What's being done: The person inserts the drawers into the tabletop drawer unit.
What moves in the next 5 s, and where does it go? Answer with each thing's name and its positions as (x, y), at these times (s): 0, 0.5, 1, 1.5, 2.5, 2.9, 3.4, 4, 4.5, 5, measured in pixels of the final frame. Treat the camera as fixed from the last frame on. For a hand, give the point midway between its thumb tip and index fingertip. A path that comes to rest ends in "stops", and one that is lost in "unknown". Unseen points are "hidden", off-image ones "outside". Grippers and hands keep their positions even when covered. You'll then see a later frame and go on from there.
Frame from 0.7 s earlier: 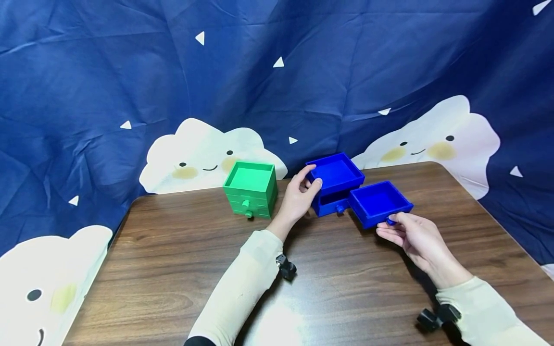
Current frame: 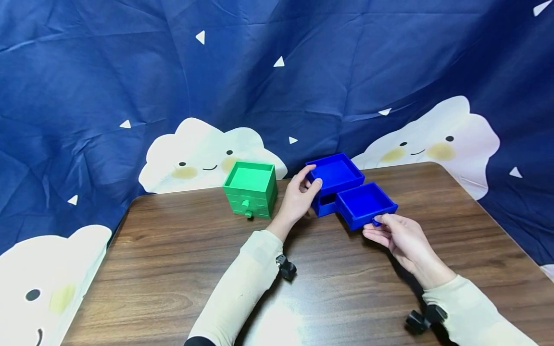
blue plastic drawer: (366, 205) (362, 205) (355, 206) (351, 206) (349, 205) (349, 204) (347, 203) (345, 201) stops
right hand: (381, 219) (376, 218) (369, 219) (365, 220) (362, 215) (360, 215) (358, 213) (355, 208) (355, 207) (352, 204)

